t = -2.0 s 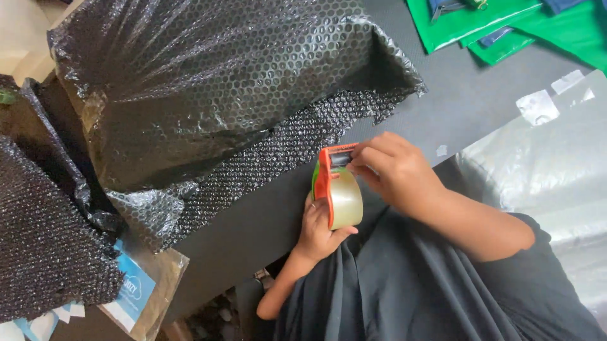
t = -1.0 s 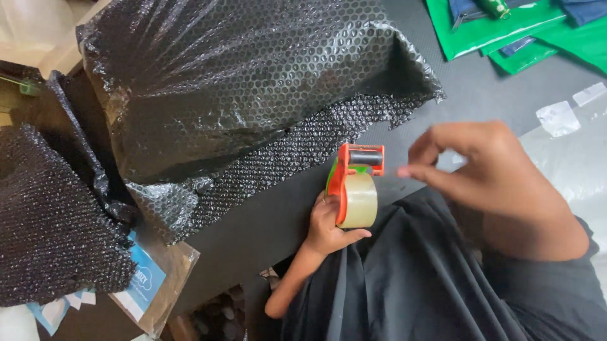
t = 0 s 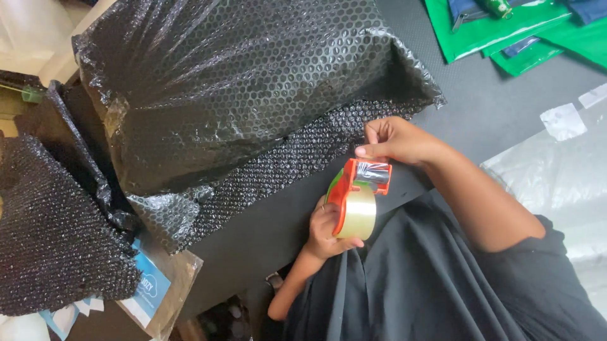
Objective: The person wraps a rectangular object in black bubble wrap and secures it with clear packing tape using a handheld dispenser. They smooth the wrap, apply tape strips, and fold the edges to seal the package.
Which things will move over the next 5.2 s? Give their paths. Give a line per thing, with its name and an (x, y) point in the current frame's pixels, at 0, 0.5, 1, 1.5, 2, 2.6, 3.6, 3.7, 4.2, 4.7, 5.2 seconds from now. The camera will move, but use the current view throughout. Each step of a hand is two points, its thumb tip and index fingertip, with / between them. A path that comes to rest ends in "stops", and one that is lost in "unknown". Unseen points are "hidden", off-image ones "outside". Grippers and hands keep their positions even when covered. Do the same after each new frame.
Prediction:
orange tape dispenser with clear tape roll: (356, 201) (358, 202) (360, 213) (358, 212) (359, 211) (356, 205) (357, 207) (357, 207) (354, 207) stops
clear tape strip: hidden hidden (407, 135) (546, 139) (547, 156) (527, 149) (515, 142) stops
left hand: (365, 246)/(354, 220) (364, 245)/(354, 218) (369, 252)/(359, 223) (364, 252)/(357, 222) (364, 251)/(360, 221) (361, 246)/(356, 219) (362, 248)/(358, 222) (362, 248)/(357, 220) (365, 250)/(358, 213) (378, 250)/(358, 212) (374, 246)/(356, 212)
right hand: (356, 155)/(373, 154) (357, 154)/(373, 154) (411, 144)/(423, 134) (549, 138)/(553, 136) (559, 146)/(554, 150) (530, 147)/(535, 144) (548, 122)/(583, 114) (531, 130)/(563, 113) (428, 162)/(445, 142) (363, 184)/(371, 184) (365, 194)/(373, 195)

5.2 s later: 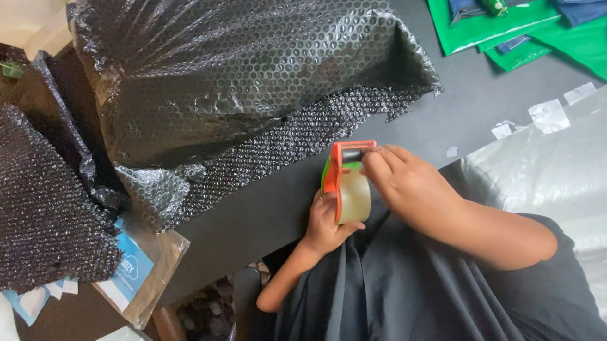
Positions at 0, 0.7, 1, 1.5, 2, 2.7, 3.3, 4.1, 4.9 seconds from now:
orange tape dispenser with clear tape roll: (348, 186) (354, 189) (350, 191) (355, 194) (358, 196) (351, 195) (353, 199) (353, 196) (352, 193)
clear tape strip: hidden hidden hidden hidden hidden (370, 150) (504, 133) (474, 153) (475, 150)
left hand: (369, 227)/(353, 194) (363, 236)/(344, 212) (354, 235)/(342, 210) (356, 237)/(344, 212) (354, 235)/(344, 219) (354, 238)/(349, 208) (351, 238)/(346, 214) (354, 236)/(346, 215) (358, 233)/(346, 204)
right hand: (366, 168)/(374, 169) (390, 188)/(412, 189) (385, 129)/(399, 124) (371, 137)/(388, 128) (368, 152)/(385, 145) (369, 148)/(386, 142) (504, 131)/(507, 119) (475, 147)/(472, 133) (498, 117)/(524, 92)

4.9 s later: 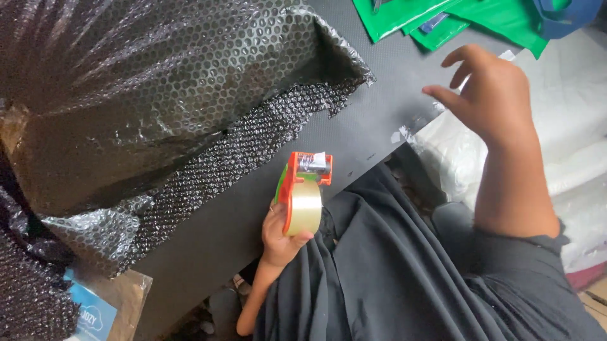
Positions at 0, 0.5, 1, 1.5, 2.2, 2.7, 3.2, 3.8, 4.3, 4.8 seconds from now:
orange tape dispenser with clear tape roll: (303, 196) (283, 194) (285, 193) (282, 200) (286, 198) (287, 200) (286, 208) stops
clear tape strip: hidden hidden hidden hidden hidden hidden (296, 155) (389, 160) stops
left hand: (315, 236)/(301, 208) (311, 232)/(285, 201) (312, 228)/(292, 202) (313, 237)/(288, 209) (298, 243)/(286, 217) (294, 245)/(286, 221) (294, 252)/(284, 224) (291, 247)/(288, 216) (301, 248)/(290, 218) (297, 248)/(289, 216)
right hand: (426, 98)/(444, 71) (285, 168)/(282, 153) (286, 170)/(294, 176) (297, 200)/(303, 194) (293, 131)/(301, 129) (284, 153)/(299, 149) (298, 151)/(306, 144) (391, 152)/(387, 150) (391, 158)/(386, 148) (387, 156)/(395, 123)

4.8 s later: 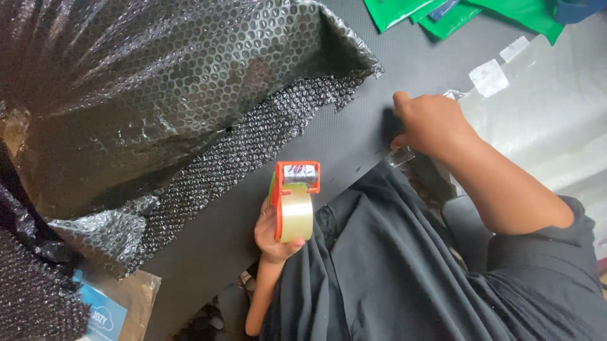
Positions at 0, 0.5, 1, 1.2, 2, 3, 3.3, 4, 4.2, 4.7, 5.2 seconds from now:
orange tape dispenser with clear tape roll: (295, 203) (292, 199) (297, 199) (298, 198) (303, 198) (297, 200) (297, 205) (304, 204) stops
clear tape strip: (400, 154) (399, 148) (397, 141) stops
left hand: (307, 244)/(298, 212) (307, 240)/(299, 213) (322, 237)/(301, 205) (324, 237)/(301, 206) (327, 235)/(307, 214) (331, 243)/(304, 219) (320, 247)/(295, 232) (315, 246)/(302, 224) (314, 245)/(302, 225) stops
right hand: (397, 148)/(404, 114) (341, 150)/(350, 123) (302, 175)/(302, 141) (309, 167)/(308, 142) (322, 175)/(322, 176) (317, 202)/(331, 196) (340, 196)/(365, 193) (305, 149)/(322, 139) (306, 156)/(320, 146) (314, 159)/(328, 148) (316, 164)/(329, 152)

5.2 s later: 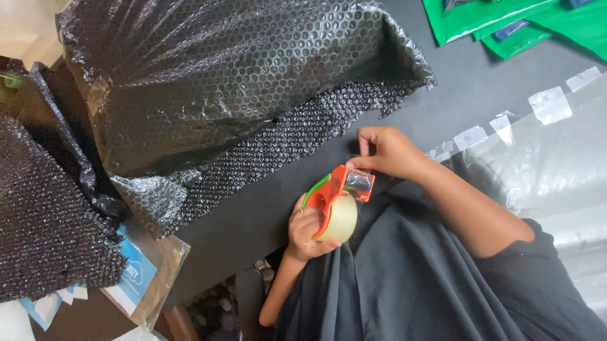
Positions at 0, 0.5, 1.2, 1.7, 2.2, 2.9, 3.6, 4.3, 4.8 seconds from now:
orange tape dispenser with clear tape roll: (337, 206) (333, 209) (332, 209) (333, 208) (333, 209) (318, 214) (126, 273) (124, 280) (124, 280)
clear tape strip: hidden (354, 157) (412, 174) (407, 189) (403, 184) (405, 179) stops
left hand: (337, 246)/(328, 228) (333, 248)/(327, 228) (330, 249)/(327, 229) (331, 248)/(328, 226) (331, 249)/(328, 227) (315, 253)/(310, 233) (154, 263)/(149, 278) (180, 186)/(177, 182) (239, 141)/(239, 128)
right hand: (352, 167)/(366, 157) (351, 163)/(366, 152) (416, 168)/(418, 158) (406, 186)/(403, 158) (405, 179)/(405, 152) (428, 158)/(442, 140) (414, 151)/(420, 134) (322, 148)/(309, 140) (271, 136)/(254, 115)

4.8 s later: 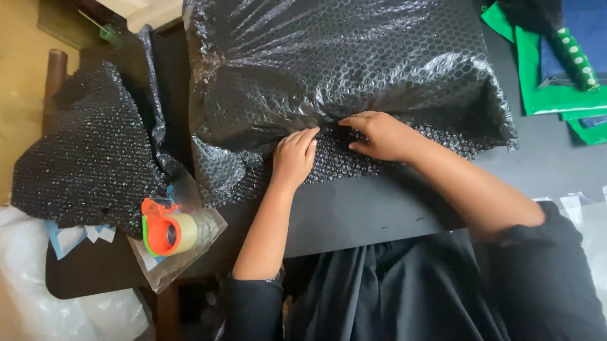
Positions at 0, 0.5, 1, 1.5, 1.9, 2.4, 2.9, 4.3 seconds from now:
black bubble-wrapped package: (341, 81) (337, 75) (338, 80) (328, 74) (343, 82) (361, 88) stops
left hand: (315, 141)/(318, 129) (202, 112)/(180, 105) (252, 161)/(232, 158) (230, 135)/(220, 117) (289, 180)/(272, 167) (384, 196)/(395, 175) (217, 121)/(200, 114) (305, 117)/(305, 111)
right hand: (350, 144)/(340, 121) (360, 154)/(355, 109) (382, 87)/(391, 55) (372, 193)/(360, 140) (460, 125)/(436, 122) (429, 177)/(435, 127) (441, 136)/(442, 94) (381, 181)/(378, 169)

